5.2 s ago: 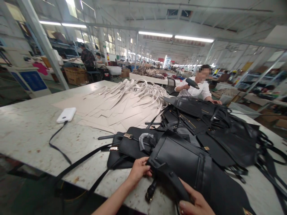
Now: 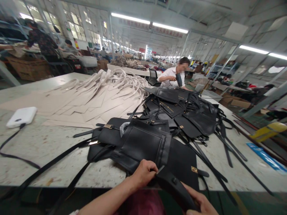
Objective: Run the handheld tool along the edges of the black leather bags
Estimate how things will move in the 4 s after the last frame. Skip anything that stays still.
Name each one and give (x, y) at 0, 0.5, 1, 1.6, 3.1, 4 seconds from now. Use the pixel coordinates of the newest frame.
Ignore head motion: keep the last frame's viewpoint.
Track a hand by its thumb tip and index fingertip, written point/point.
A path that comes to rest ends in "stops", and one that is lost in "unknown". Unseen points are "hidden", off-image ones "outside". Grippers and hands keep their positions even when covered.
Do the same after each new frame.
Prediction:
black handheld heat gun: (174, 185) (180, 175) (178, 165) (177, 154) hidden (170, 158)
black leather bag with gold zipper: (152, 150) (151, 150) (147, 159) (144, 163) (144, 168) (144, 173)
left hand: (156, 174)/(159, 177) (157, 172)/(159, 173) (161, 187)/(163, 187) (168, 179)/(171, 162) (154, 147)/(158, 147) (155, 148)/(157, 149)
right hand: (189, 214)/(175, 185) (185, 196)/(181, 172) unknown

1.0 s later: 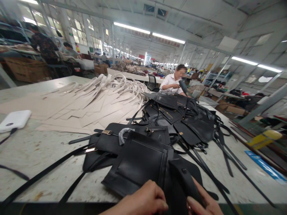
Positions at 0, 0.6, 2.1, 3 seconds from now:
black handheld heat gun: (181, 175) (179, 163) hidden (172, 168)
black leather bag with gold zipper: (148, 168) (144, 173) (145, 178) (145, 184)
left hand: (162, 200)/(165, 200) (170, 191)/(172, 172) (155, 155)/(159, 155) (156, 156)/(158, 157)

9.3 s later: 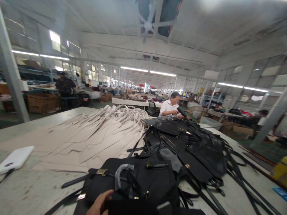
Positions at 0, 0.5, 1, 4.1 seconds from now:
black leather bag with gold zipper: hidden outside outside (137, 194)

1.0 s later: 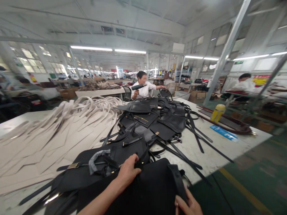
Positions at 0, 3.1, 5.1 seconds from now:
black handheld heat gun: (178, 184) (128, 197) hidden
black leather bag with gold zipper: (135, 191) (107, 175) (102, 182)
left hand: (138, 170)/(138, 164) (107, 194)/(111, 197) outside
right hand: (179, 189)/(182, 180) (127, 211)/(130, 189) unknown

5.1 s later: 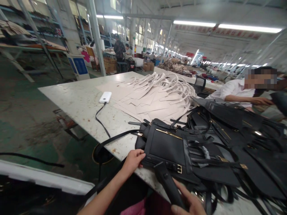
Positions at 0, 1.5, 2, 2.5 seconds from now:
black leather bag with gold zipper: (179, 154) (176, 157) (176, 161) (177, 162)
left hand: (145, 154)/(146, 156) (144, 161)/(144, 162) (144, 178)/(146, 179) (147, 148)/(148, 146)

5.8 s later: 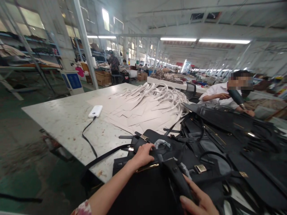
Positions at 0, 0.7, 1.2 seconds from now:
black leather bag with gold zipper: (155, 188) (149, 186) (154, 182)
left hand: (152, 160)/(156, 148) (157, 152)/(161, 151) (162, 153)/(165, 153)

